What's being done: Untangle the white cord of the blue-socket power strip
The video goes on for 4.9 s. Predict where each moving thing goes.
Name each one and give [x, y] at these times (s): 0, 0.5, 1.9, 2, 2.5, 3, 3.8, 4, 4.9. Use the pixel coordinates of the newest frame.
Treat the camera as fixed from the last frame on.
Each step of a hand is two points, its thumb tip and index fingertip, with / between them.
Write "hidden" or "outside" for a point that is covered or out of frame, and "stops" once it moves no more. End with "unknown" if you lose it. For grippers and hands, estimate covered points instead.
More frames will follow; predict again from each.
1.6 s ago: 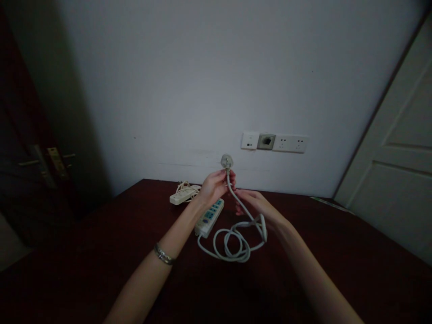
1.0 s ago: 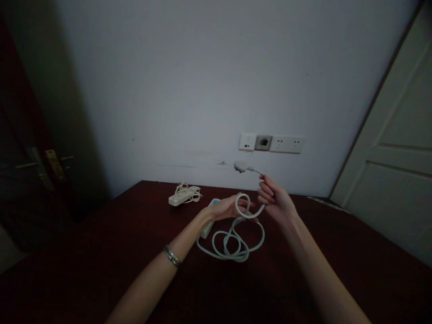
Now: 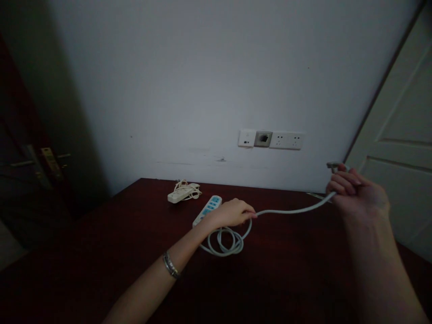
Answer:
white blue-socket power strip with cord and plug: [231, 230] [225, 226] [231, 213] [229, 213] [227, 211] [224, 206] [219, 205] [218, 208] [221, 217]
left hand: [256, 217]/[255, 221] [241, 219]/[240, 226] [239, 188]/[241, 203] [237, 184]/[240, 200] [220, 168]/[224, 172] [191, 159]/[197, 160] [153, 169]/[157, 168] [147, 176]/[148, 173] [227, 166]/[238, 168]
right hand: [348, 173]/[348, 167] [352, 165]/[346, 157] [244, 181]/[254, 194] [242, 182]/[251, 195] [240, 189]/[239, 193] [248, 187]/[249, 188] [262, 186]/[268, 191] [262, 190]/[268, 194] [235, 198]/[232, 198]

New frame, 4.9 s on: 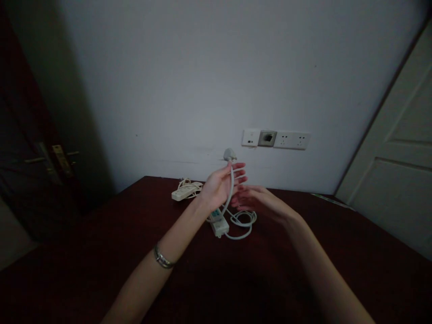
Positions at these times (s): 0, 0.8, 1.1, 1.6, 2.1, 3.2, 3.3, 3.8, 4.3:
white blue-socket power strip with cord and plug: [225, 214] [239, 212] [244, 209] [244, 208] [240, 205] [238, 204] [236, 206] [232, 201] [225, 190]
left hand: [232, 164]/[242, 166] [236, 176]/[244, 185] [235, 194]/[237, 198] [234, 217]/[241, 211] [237, 200]/[239, 194] [235, 186]/[245, 181] [232, 185]/[243, 181] [217, 171]/[223, 167] [213, 168]/[217, 165]
right hand: [240, 196]/[237, 196] [272, 169]/[267, 165] [330, 162]/[325, 158] [372, 169]/[374, 165] unknown

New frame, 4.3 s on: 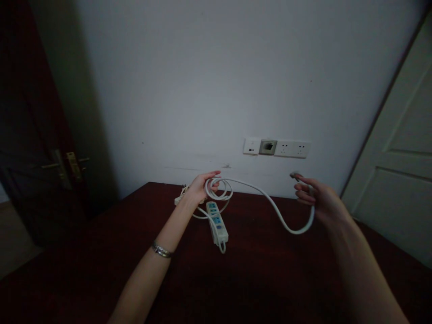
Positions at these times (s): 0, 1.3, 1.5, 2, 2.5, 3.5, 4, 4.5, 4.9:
white blue-socket power strip with cord and plug: [227, 197] [226, 203] [232, 202] [240, 202] [241, 202] [236, 202] [232, 205] [236, 211] [237, 210]
left hand: [216, 176]/[220, 173] [228, 182]/[235, 169] [221, 188]/[233, 174] [220, 191]/[227, 191] [229, 185]/[224, 191] [224, 189]/[221, 182] [217, 192]/[227, 172] [227, 193]/[232, 173] [234, 188]/[235, 174]
right hand: [298, 180]/[298, 180] [262, 189]/[257, 175] [276, 185]/[271, 169] [298, 179]/[291, 164] [288, 179]/[284, 168] [355, 164]/[339, 160] [306, 170]/[300, 170] [239, 190]/[240, 185] [246, 188]/[251, 180]

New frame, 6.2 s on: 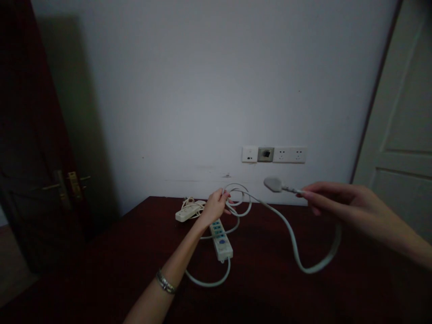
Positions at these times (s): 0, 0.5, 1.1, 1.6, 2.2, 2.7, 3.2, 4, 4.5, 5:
white blue-socket power strip with cord and plug: [238, 214] [242, 221] [241, 221] [242, 221] [243, 220] [245, 222] [241, 226] [234, 229] [238, 231] [238, 232]
left hand: [230, 193]/[231, 197] [235, 196]/[234, 203] [235, 196]/[232, 203] [237, 198]/[237, 202] [238, 197]/[239, 199] [244, 202]/[244, 204] [242, 202]/[244, 210] [242, 201]/[242, 205] [246, 203]/[245, 205] [244, 199]/[247, 204]
right hand: [302, 198]/[300, 199] [264, 202]/[262, 208] [256, 202]/[256, 208] [256, 204]/[256, 209] [252, 203]/[253, 191] [256, 204]/[255, 195] [250, 208]/[251, 205] [252, 224]/[240, 213] [248, 206]/[248, 216] [245, 201]/[243, 212]

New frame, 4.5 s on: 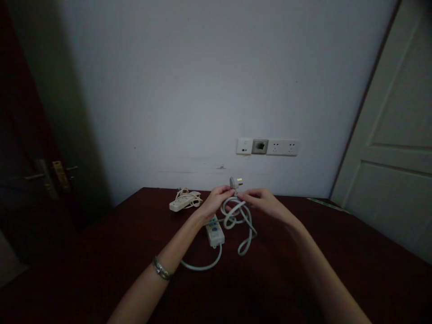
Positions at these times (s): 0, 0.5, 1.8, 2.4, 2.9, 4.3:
white blue-socket power strip with cord and plug: [229, 219] [229, 219] [237, 233] [236, 245] [236, 246] [238, 229]
left hand: [238, 192]/[237, 194] [236, 188]/[239, 193] [237, 201]/[245, 201] [242, 215]/[247, 218] [244, 220]/[250, 223] [240, 200]/[242, 200]
right hand: [239, 195]/[239, 204] [237, 191]/[235, 201] [250, 183]/[255, 193] [264, 184]/[272, 194] [271, 188]/[280, 196] [257, 190]/[263, 185]

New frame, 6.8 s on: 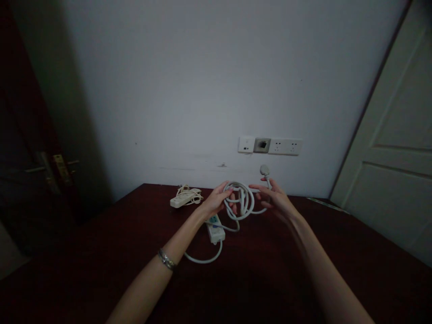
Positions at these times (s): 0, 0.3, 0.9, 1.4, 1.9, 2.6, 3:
white blue-socket power strip with cord and plug: [237, 218] [236, 220] [236, 222] [239, 225] [239, 229] [240, 233] [240, 233]
left hand: [235, 189]/[236, 190] [238, 190]/[239, 191] [238, 192]/[241, 191] [246, 199]/[251, 194] [247, 203]/[251, 200] [256, 215]/[256, 208] [255, 223]/[256, 208]
right hand: [260, 187]/[262, 181] [246, 197]/[246, 187] [246, 200]/[247, 189] [249, 200]/[251, 189] [252, 196]/[258, 188] [260, 196]/[269, 191] [264, 196]/[272, 191]

